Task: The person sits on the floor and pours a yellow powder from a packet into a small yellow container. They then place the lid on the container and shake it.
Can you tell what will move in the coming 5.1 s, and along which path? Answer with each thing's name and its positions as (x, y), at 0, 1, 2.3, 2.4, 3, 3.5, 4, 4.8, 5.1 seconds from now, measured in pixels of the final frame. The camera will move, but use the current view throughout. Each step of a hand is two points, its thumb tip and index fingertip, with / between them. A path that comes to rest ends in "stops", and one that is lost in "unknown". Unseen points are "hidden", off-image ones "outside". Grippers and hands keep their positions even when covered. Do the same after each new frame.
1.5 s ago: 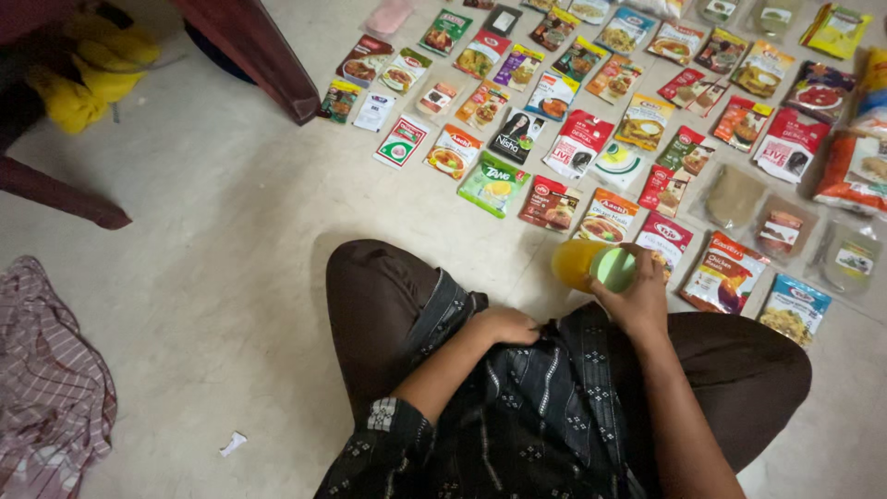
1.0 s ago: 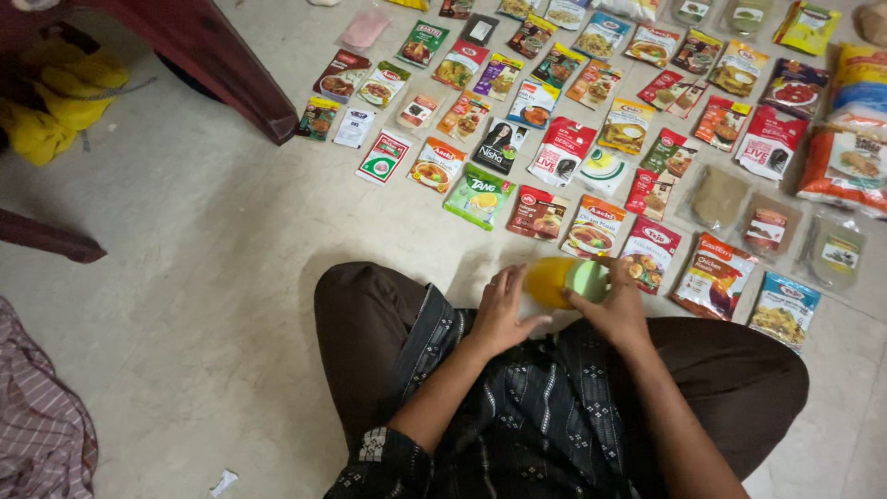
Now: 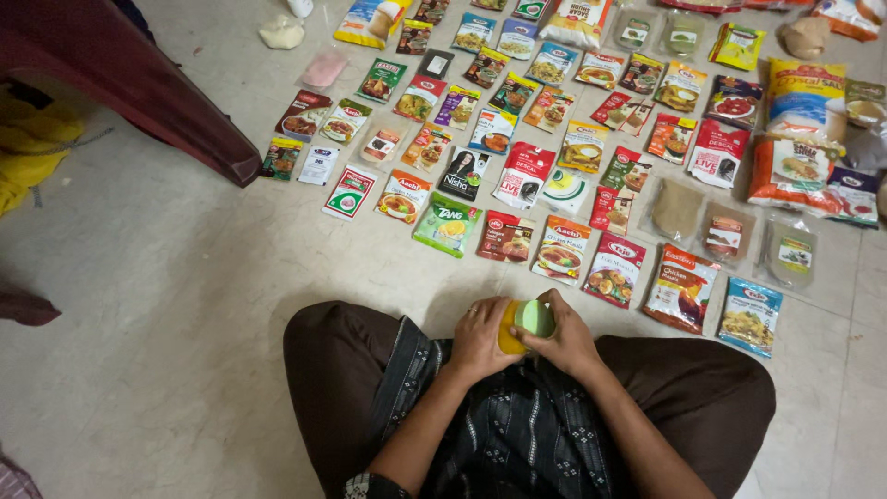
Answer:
small yellow container: (514, 326) (500, 316) (507, 329) (507, 329) (507, 329) (508, 312) (485, 308) (505, 313) (499, 321)
light green lid: (535, 319) (512, 302) (516, 311) (516, 310) (517, 318) hidden hidden (518, 306) (508, 310)
left hand: (521, 349)/(507, 297) (520, 333)/(479, 285) (514, 340)/(500, 300) (515, 340)/(500, 298) (524, 337)/(504, 298) (512, 315)/(491, 283) (468, 300)/(464, 285) (435, 283)/(395, 262) (516, 347)/(492, 279)
right hand: (514, 332)/(540, 306) (745, 359)/(739, 343) (502, 306)/(510, 294) (503, 307)/(510, 295) (503, 314)/(510, 302) (543, 282)/(534, 288) (511, 277)/(514, 274) (509, 306)/(510, 285) (498, 310)/(501, 291)

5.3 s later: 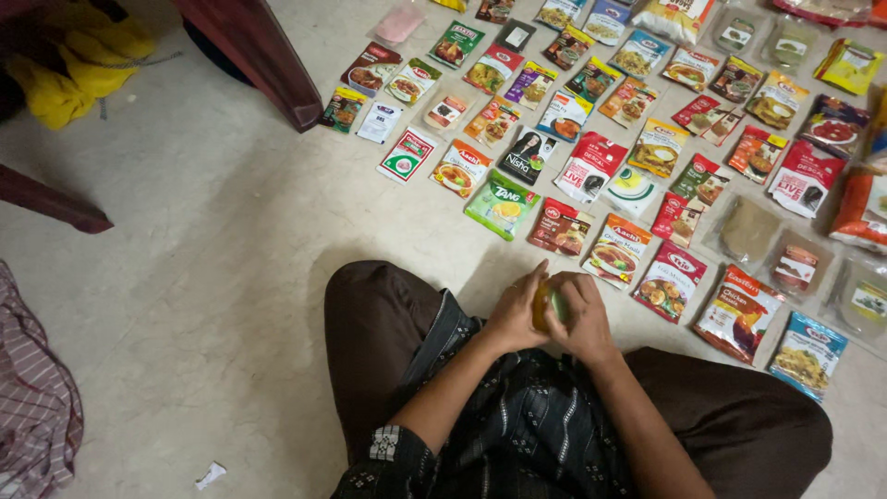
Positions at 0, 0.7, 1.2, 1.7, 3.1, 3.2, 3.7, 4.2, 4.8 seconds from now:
small yellow container: (542, 308) (538, 294) (543, 295) (529, 277) (541, 280) (540, 280) (545, 282) (524, 272) (530, 267)
light green lid: (557, 305) (562, 304) (567, 301) (600, 296) stops
small yellow spoon: hidden hidden hidden hidden (564, 287) (561, 291) (564, 284) (598, 286) (584, 290)
left hand: (559, 330)/(544, 259) (548, 319)/(539, 266) (550, 323)/(539, 267) (541, 295)/(513, 246) (539, 306)/(531, 254) (537, 308)/(525, 252) (540, 306)/(532, 255) (545, 295)/(500, 244) (618, 409)/(637, 377)
right hand: (547, 307)/(552, 283) (549, 327)/(555, 277) (548, 314)/(568, 275) (583, 308)/(612, 281) (572, 291)/(578, 283) (574, 296)/(577, 290) (588, 292)/(593, 289) (623, 292)/(628, 295) (592, 300)/(598, 291)

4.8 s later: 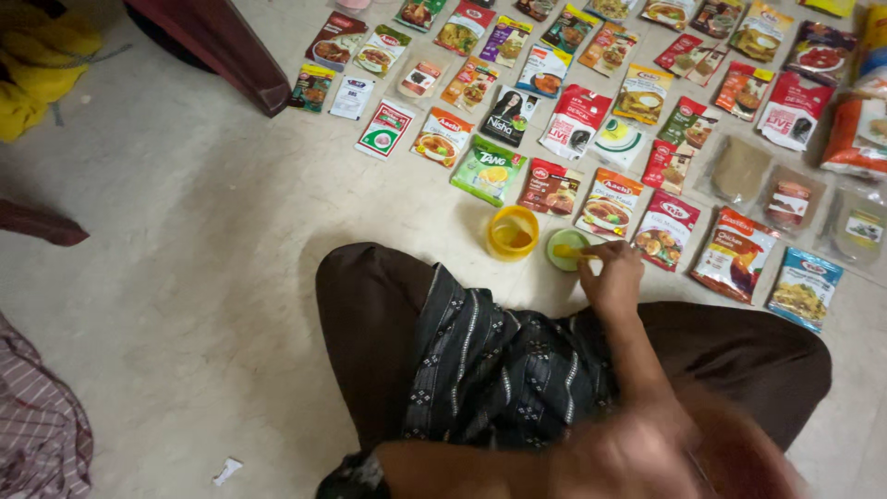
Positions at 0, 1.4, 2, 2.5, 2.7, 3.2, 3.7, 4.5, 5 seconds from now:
yellow turmeric powder packet: hidden hidden hidden (332, 241) (510, 248) (556, 260) (564, 270) (574, 278) (584, 276)
left hand: (609, 368)/(627, 334) (196, 370)/(207, 381) (212, 380)/(224, 397) (339, 321)/(356, 275) (472, 271)/(491, 240) (534, 286)/(515, 249) (517, 279)/(519, 260) (497, 274)/(523, 263) (565, 320)/(513, 242)
right hand: (581, 262)/(586, 252) (579, 261)/(587, 259) (578, 263)/(585, 258) (579, 263)/(585, 262) (591, 257)/(593, 256) (611, 273)/(609, 260) (627, 266)/(627, 255) (628, 268)/(640, 241) (642, 261)/(642, 264)

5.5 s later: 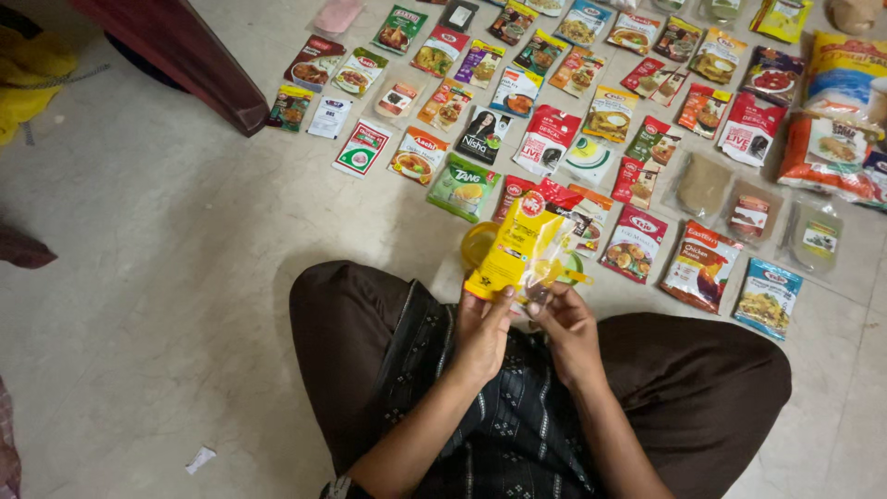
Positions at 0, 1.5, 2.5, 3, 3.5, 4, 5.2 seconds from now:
small yellow container: (478, 247) (498, 264) (504, 272) stops
yellow turmeric powder packet: (528, 249) (553, 235) (539, 246) (537, 249) (542, 247) (537, 250) (537, 251)
left hand: (508, 294)/(492, 267) (501, 279)/(484, 231) (485, 257)/(484, 249) (484, 256)/(482, 250) (487, 258)/(484, 252) (481, 247)/(479, 250) (485, 256)/(481, 254)
right hand: (533, 311)/(539, 289) (569, 263)/(575, 244) (570, 262)/(576, 245) (572, 263)/(577, 259) (576, 262)/(579, 247) (568, 265)/(571, 251) (570, 265)/(573, 257)

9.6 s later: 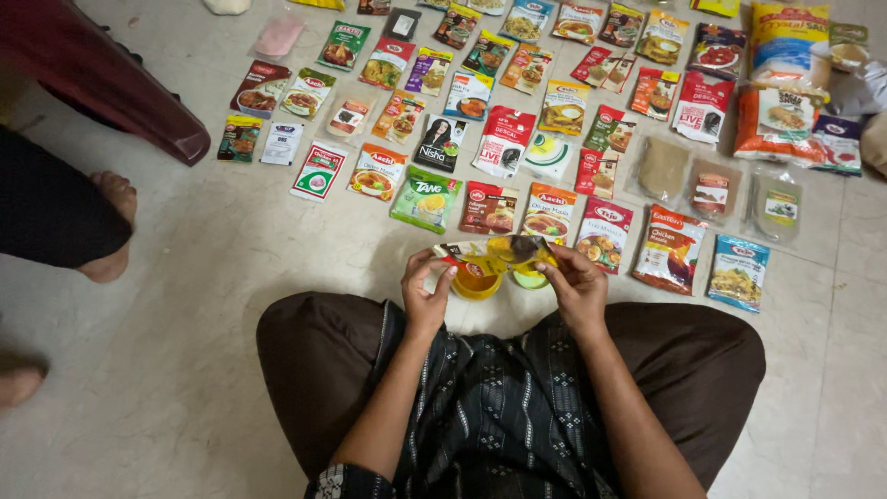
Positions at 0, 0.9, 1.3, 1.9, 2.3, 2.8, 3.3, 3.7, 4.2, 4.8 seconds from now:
left hand: (453, 269)/(448, 262) (453, 270)/(449, 266) (450, 267)/(445, 261) (455, 271)/(450, 267) (454, 270)/(449, 266) (452, 274)/(448, 263) (452, 270)/(438, 253) (489, 304)/(425, 237) (485, 299)/(433, 236) (482, 298)/(435, 237)

